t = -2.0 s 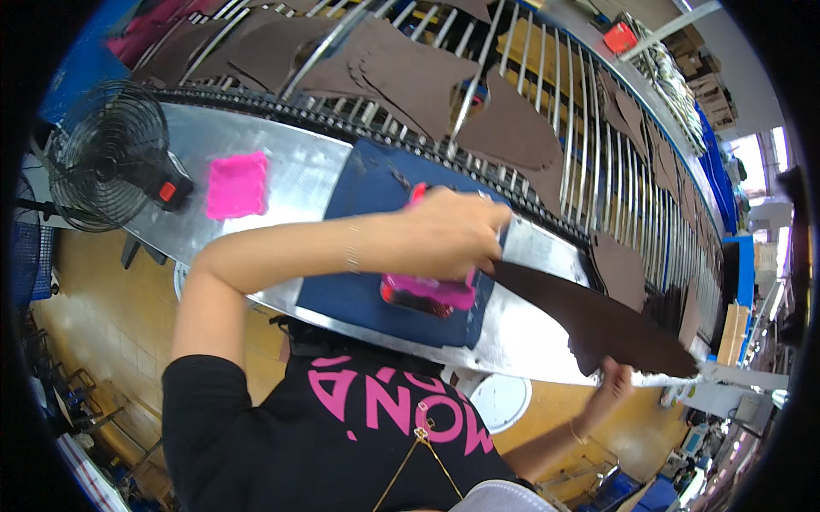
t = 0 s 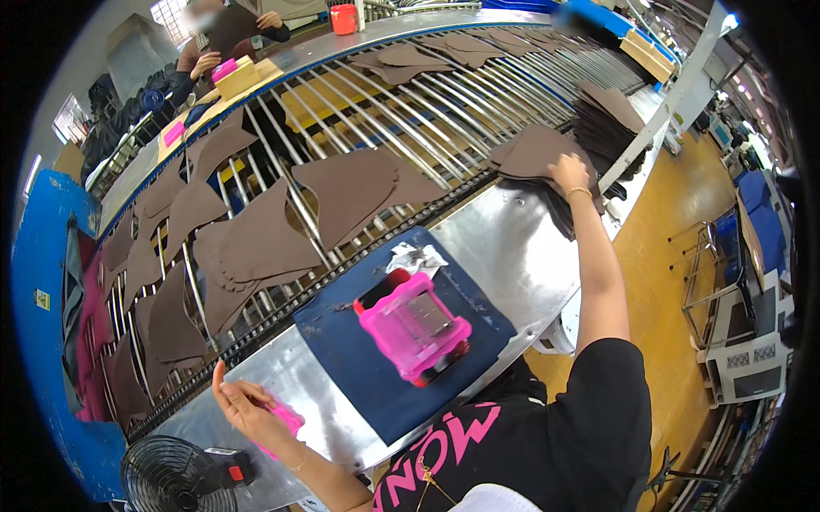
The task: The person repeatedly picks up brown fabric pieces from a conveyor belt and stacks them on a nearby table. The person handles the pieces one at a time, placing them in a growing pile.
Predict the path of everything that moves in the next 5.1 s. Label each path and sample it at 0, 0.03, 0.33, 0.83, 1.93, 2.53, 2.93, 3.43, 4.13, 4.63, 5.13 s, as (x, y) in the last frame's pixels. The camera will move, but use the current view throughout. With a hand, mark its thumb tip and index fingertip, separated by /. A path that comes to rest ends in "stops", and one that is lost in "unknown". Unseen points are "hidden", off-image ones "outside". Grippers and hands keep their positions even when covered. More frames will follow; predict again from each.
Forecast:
brown scalloped fabric piece: (538, 154) (538, 156) (541, 157) (542, 155) (413, 258) (545, 155) (394, 126) (352, 181) stops
brown scalloped fabric piece: hidden hidden hidden hidden (561, 165) (561, 165) (561, 165) (543, 148) (546, 152) (544, 143) (383, 195)
left hand: (223, 379)/(222, 359) (226, 378)/(224, 358) (245, 365)/(240, 349) (271, 343)/(270, 330) (314, 363)/(314, 361) (492, 221)/(476, 195) (361, 134)/(345, 124) (333, 208)/(312, 205) (325, 227)/(290, 213) (340, 244)/(321, 226) (264, 263)/(262, 246)
right hand: (542, 168)/(552, 163) (560, 171)/(572, 168) (567, 179)/(582, 181) (584, 172)/(582, 162) (480, 266)/(475, 259) (611, 187)/(613, 189) (579, 165)/(588, 162) (570, 177)/(588, 173) (563, 178)/(580, 174) (571, 153)/(573, 144) (489, 195)/(481, 168)

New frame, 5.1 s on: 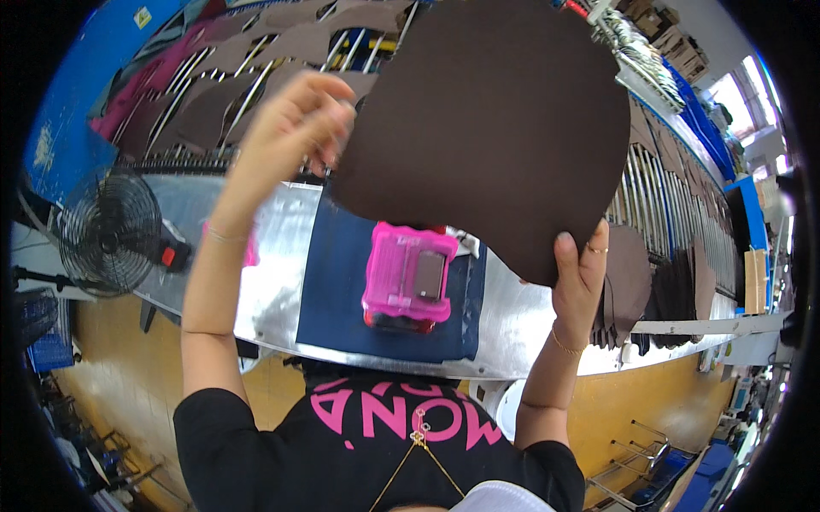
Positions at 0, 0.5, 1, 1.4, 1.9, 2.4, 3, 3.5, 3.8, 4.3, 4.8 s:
brown scalloped fabric piece: (493, 128) (400, 133) (442, 241) (577, 346) (573, 160) (458, 93) (422, 106) stops
brown scalloped fabric piece: (627, 271) (627, 271) (627, 271) (627, 271) (627, 271) (627, 271) (627, 271) (619, 259) (625, 240) (429, 97) (383, 209)
left hand: (341, 112)/(352, 102) (235, 174)/(244, 159) (319, 240)/(317, 238) (445, 288)/(448, 282) (567, 118)/(569, 114) (330, 58)/(318, 11) (280, 159)/(264, 122) (329, 169)/(315, 127) (328, 182)/(319, 135) (316, 149)/(323, 139) (255, 225)/(260, 219)
right hand: (562, 233)/(575, 207) (445, 247)/(453, 225) (498, 290)/(500, 281) (587, 353)/(582, 347) (581, 224)/(593, 198) (486, 130)/(483, 128) (519, 153)/(523, 163) (617, 296)/(630, 315) (649, 273)/(654, 271) (515, 202)/(533, 185) (464, 269)/(460, 255)

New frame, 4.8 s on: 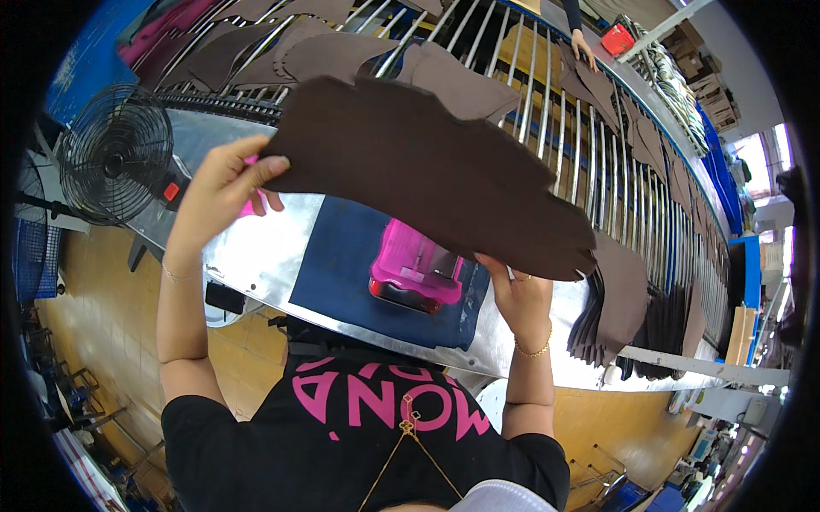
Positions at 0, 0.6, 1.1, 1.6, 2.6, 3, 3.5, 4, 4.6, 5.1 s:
brown scalloped fabric piece: (429, 173) (593, 316) (574, 156) (497, 103) stops
brown scalloped fabric piece: (621, 288) (621, 288) (621, 288) (621, 288) (566, 151) (452, 112) (530, 280) (580, 173) (503, 149) (503, 149)
left hand: (282, 166)/(287, 161) (476, 264)/(481, 256) (393, 163)/(402, 141) (358, 161)/(369, 139) (422, 146)/(429, 101) (254, 121)/(256, 109) (400, 213)/(404, 203) (482, 209)/(486, 179) (355, 175)/(371, 145) (371, 180)/(387, 152)
right hand: (484, 255)/(485, 240) (592, 350)/(589, 352) (539, 185)/(546, 179) (570, 226)/(564, 228) (621, 251)/(619, 241) (463, 240)/(471, 228) (534, 307)/(539, 299) (617, 245)/(619, 237) (618, 262)/(630, 267) (612, 316)/(624, 332)

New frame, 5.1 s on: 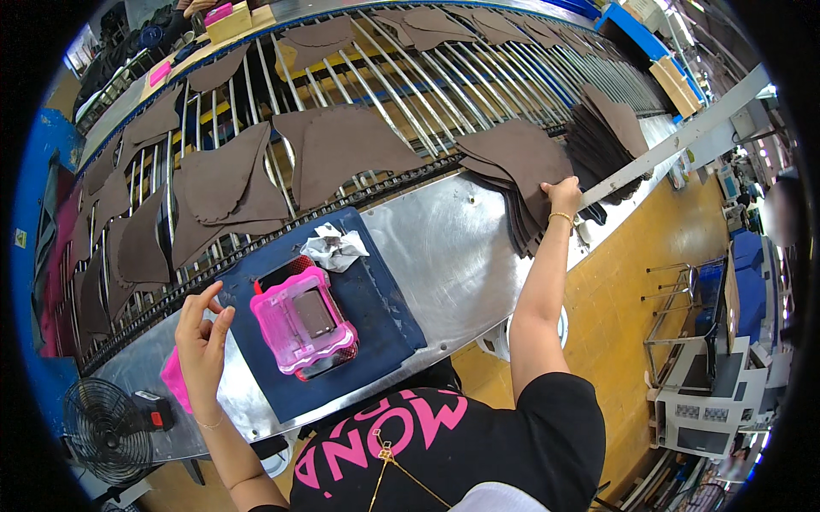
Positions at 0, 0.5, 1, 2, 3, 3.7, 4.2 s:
brown scalloped fabric piece: (519, 156) (518, 153) (519, 154) (518, 141) (183, 257) (445, 253) (374, 128)
left hand: (228, 311)/(218, 283) (238, 314)/(228, 289) (244, 313)/(237, 290) (241, 307)/(234, 285) (130, 353)/(127, 338) (317, 311)/(312, 302) (325, 62)/(317, 62)
right hand: (543, 185)/(567, 186) (543, 182)/(568, 176) (547, 182)/(568, 165) (549, 157)/(559, 154) (308, 298)/(305, 281) (507, 259)/(509, 248) (481, 155)/(491, 147)

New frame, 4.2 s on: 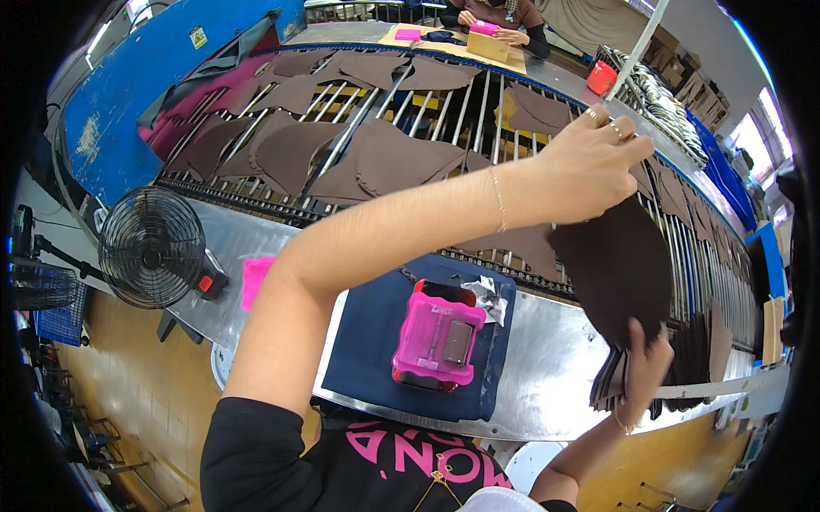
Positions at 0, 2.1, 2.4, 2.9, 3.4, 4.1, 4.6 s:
brown scalloped fabric piece: (615, 262) (478, 184) stops
brown scalloped fabric piece: hidden (651, 318) (564, 190) (449, 214) (524, 350) (690, 277) (419, 46)
left hand: (615, 189)/(610, 184) (379, 245)/(378, 202) (427, 247)/(412, 190) (287, 234)/(287, 230) (418, 310)/(420, 305) (414, 268)/(416, 227) (301, 236)/(294, 210)
right hand: (635, 319)/(642, 316) (658, 350)/(667, 340) (624, 286)/(628, 268) (474, 321)/(478, 316) (550, 380)/(554, 370) (689, 360)/(687, 357) (482, 103)/(479, 99)

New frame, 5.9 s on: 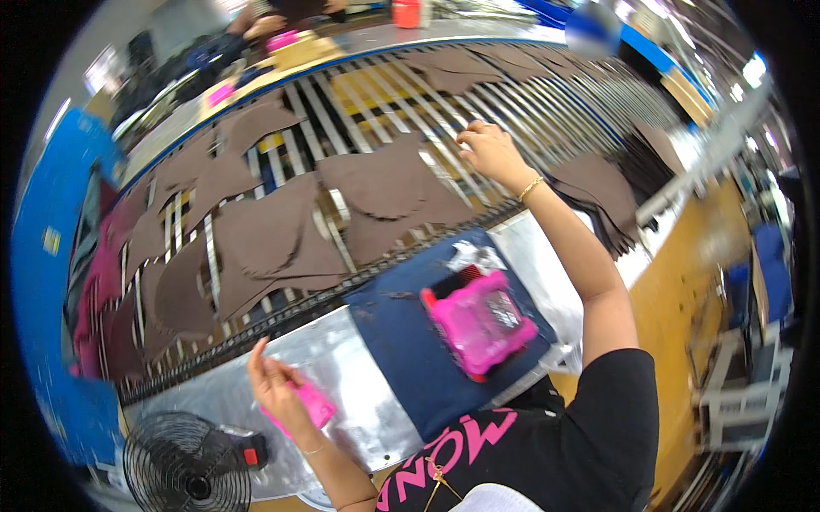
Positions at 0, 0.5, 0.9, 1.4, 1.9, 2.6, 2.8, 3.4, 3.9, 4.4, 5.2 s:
brown scalloped fabric piece: (597, 186) (597, 185) (596, 129) (454, 228) (501, 289) (573, 175) (513, 145) (382, 189) (402, 185) stops
brown scalloped fabric piece: hidden hidden (610, 196) (610, 196) (610, 196) (610, 196) (610, 196) (601, 190) (617, 181) (601, 203) (545, 142)
left hand: (267, 357)/(265, 339) (293, 341)/(292, 327) (374, 291)/(366, 274) (294, 340)/(282, 324) (402, 345)/(396, 343) (559, 152)/(535, 141) (450, 126)/(432, 122) (343, 210)/(323, 211) (363, 212)/(339, 199) (420, 217)/(406, 203) (446, 221)/(435, 206)
right hand: (463, 155)/(460, 143) (610, 216)/(625, 219) (636, 170)/(631, 168) (509, 280)/(507, 259) (546, 277)/(541, 275) (644, 201)/(641, 192) (631, 181)/(629, 178) (623, 226)/(639, 226) (643, 208)/(644, 206) (623, 245)/(641, 235) (609, 202)/(598, 197)

